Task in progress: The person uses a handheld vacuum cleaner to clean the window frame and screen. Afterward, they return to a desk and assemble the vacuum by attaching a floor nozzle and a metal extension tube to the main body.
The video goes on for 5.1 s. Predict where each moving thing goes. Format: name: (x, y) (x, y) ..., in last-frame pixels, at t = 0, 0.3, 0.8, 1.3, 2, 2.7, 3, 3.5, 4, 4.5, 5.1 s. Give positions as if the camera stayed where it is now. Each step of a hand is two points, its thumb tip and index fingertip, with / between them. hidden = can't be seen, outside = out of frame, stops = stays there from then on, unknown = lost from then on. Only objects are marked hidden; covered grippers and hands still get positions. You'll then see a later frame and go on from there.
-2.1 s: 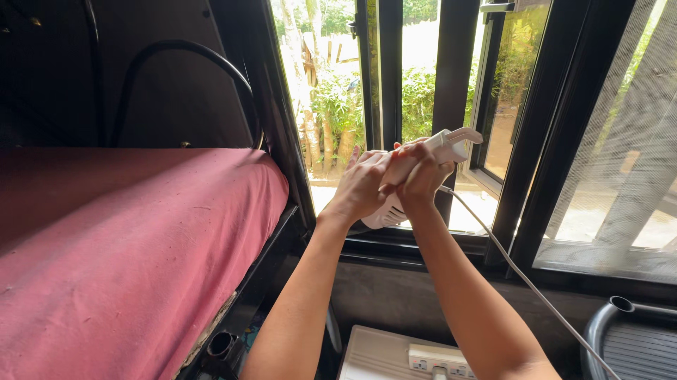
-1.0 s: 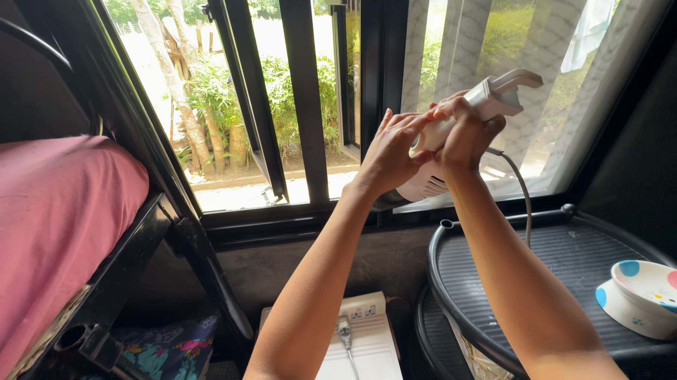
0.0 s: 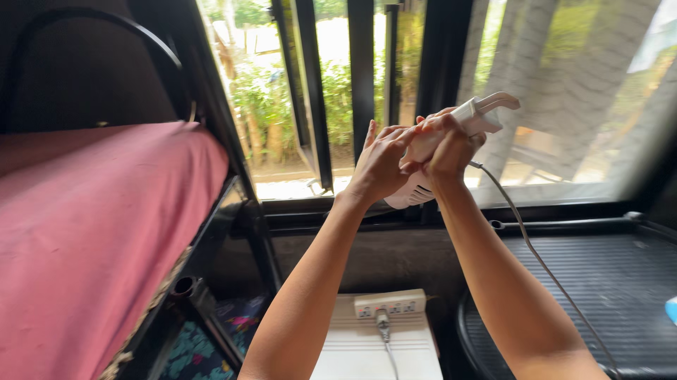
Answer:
white handheld vacuum cleaner: (410, 188) (356, 190) (317, 190) (429, 185) (525, 200) (467, 193) (408, 189) (357, 199) (487, 212) (532, 225) (516, 221)
left hand: (420, 167)/(421, 123) (357, 171)/(357, 132) (320, 173)/(318, 136) (438, 161)/(439, 119) (531, 175)/(534, 131) (473, 172)/(474, 129) (414, 163)/(412, 122) (361, 179)/(359, 140) (494, 190)/(495, 146) (544, 189)/(551, 168) (527, 190)/(533, 166)
right hand: (439, 117)/(451, 114) (371, 126)/(377, 122) (331, 129)/(337, 127) (463, 112)/(467, 113) (555, 126)/(564, 125) (496, 121)/(504, 118) (432, 117)/(436, 115) (375, 134)/(376, 137) (520, 141)/(526, 139) (597, 152)/(598, 154) (570, 145)/(574, 148)

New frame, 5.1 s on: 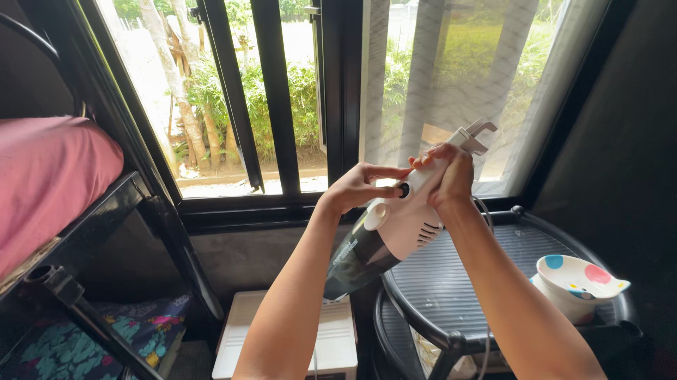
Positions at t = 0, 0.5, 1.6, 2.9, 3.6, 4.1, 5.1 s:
white handheld vacuum cleaner: (398, 226) (410, 212) (293, 197) (295, 205) (484, 313) outside hidden
black-framed sliding window screen: (460, 84) (477, 72) (285, 89) (255, 95) (255, 95) hidden hidden
dark crevice nozzle: hidden (344, 297) (273, 284) (267, 291) hidden hidden outside
left hand: (401, 196)/(409, 173) (355, 150)/(335, 139) (212, 143)/(184, 146) (199, 138)/(165, 136) (527, 287)/(512, 219) outside unknown
right hand: (436, 152)/(439, 154) (431, 135)/(431, 139) (288, 126)/(291, 126) (298, 129)/(300, 130) (540, 213)/(541, 222) outside unknown

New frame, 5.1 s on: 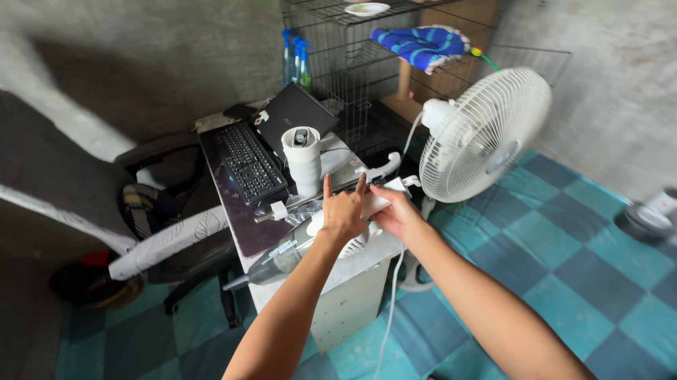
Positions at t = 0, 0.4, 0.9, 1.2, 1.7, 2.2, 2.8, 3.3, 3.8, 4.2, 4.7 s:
white handheld vacuum cleaner: (330, 236) (333, 225) (343, 228) (338, 233) (336, 230) (340, 224) (350, 224) stops
dark crevice nozzle: (236, 283) (240, 266) (243, 265) (232, 262) (234, 262) (236, 248) (243, 252) (239, 252) stops
left hand: (356, 222)/(361, 172) (370, 214)/(369, 190) (372, 222)/(374, 211) (370, 227)/(377, 213) (370, 222)/(370, 204) (368, 226)/(343, 208) (329, 235)/(326, 236) (308, 244)/(314, 245) (357, 223)/(359, 220) (387, 208)/(389, 209) (493, 197)/(493, 198)
right hand: (374, 186)/(366, 186) (377, 192)/(372, 205) (378, 203)/(378, 205) (380, 208)/(374, 203) (382, 221)/(371, 203) (380, 230)/(363, 207) (362, 223)/(351, 209) (347, 224)/(344, 216) (417, 209)/(420, 202) (452, 200)/(455, 193) (565, 192)/(566, 187)

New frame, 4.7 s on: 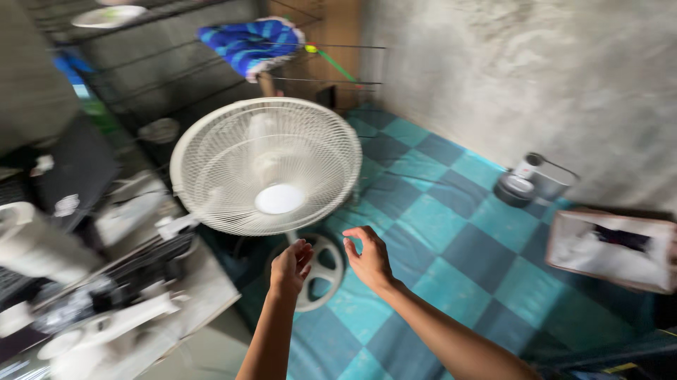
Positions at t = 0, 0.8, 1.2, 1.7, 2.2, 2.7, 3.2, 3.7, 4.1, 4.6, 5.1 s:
white handheld vacuum cleaner: (72, 354) (72, 354) (72, 354) (72, 354) (72, 354) (72, 354) (114, 328) (124, 328) (115, 327) (113, 326) (94, 339)
left hand: (301, 243)/(305, 243) (374, 179)/(378, 178) (361, 173)/(364, 174) (308, 219)/(311, 215) (210, 307)/(213, 301) outside/(117, 376) (86, 377)/(84, 376) (62, 343)/(86, 361) (61, 330)/(72, 376) (50, 336)/(72, 375) (8, 367)/(33, 374)
right hand: (348, 240)/(349, 233) (432, 170)/(431, 164) (396, 158)/(393, 155) (352, 176)/(348, 176) (254, 248)/(249, 249) (151, 311)/(148, 309) (108, 322)/(98, 309) (94, 337)/(77, 309) (94, 350)/(69, 312) (95, 351)/(78, 303) (82, 365)/(59, 325)

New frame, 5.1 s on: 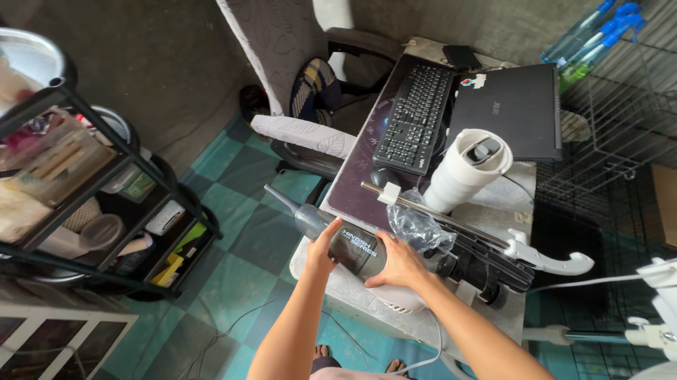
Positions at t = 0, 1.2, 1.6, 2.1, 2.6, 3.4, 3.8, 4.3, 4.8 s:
white handheld vacuum cleaner: (390, 278) (398, 269) (395, 267) (398, 263) (395, 261) (395, 261) (391, 272) (395, 263) (392, 276)
dark crevice nozzle: (281, 198) (277, 203) (271, 217) (276, 213) (275, 213) (273, 218) (283, 217) (275, 216) (277, 214)
left hand: (338, 221)/(331, 228) (312, 213)/(308, 228) (279, 207)/(295, 211) (274, 203)/(285, 195) (279, 199)/(276, 210) (259, 200)/(269, 202) (274, 199)/(276, 204) (268, 197)/(269, 207) (289, 203)/(287, 208)
right hand: (369, 286)/(381, 232) (334, 271)/(353, 215) (334, 273)/(344, 227) (312, 262)/(323, 212) (313, 255)/(320, 218) stops

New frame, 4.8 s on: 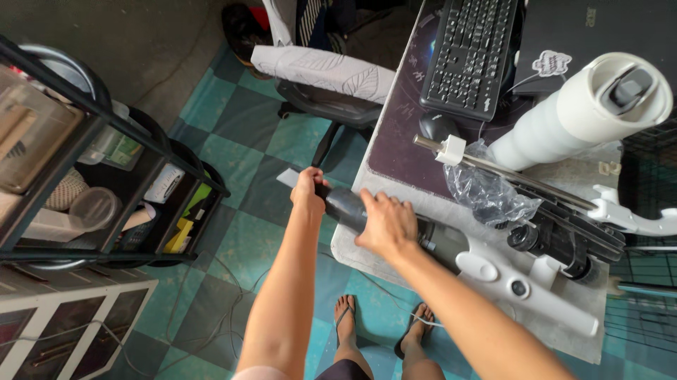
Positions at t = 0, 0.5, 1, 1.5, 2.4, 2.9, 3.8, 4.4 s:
white handheld vacuum cleaner: (461, 256) (467, 251) (499, 255) (479, 263) stops
dark crevice nozzle: (305, 184) (299, 203) (369, 169) (453, 186) (485, 203) (465, 197) hidden hidden
white and black floor nozzle: (559, 239) (559, 239) (559, 239) (559, 239) (556, 235) (580, 246) (448, 113) (366, 119)
left hand: (317, 168)/(316, 174) (298, 183)/(300, 186) (370, 159)/(371, 155) (447, 175)/(435, 167) (507, 212)/(486, 195) (515, 218)/(508, 217) (435, 143)/(437, 166) (356, 143)/(358, 143)
right hand: (364, 241)/(363, 194) (373, 240)/(375, 189) (408, 221)/(427, 167) (512, 210)/(517, 183) (529, 274)/(583, 248) (600, 265)/(634, 255) (515, 159)/(476, 144) (406, 162)/(395, 160)

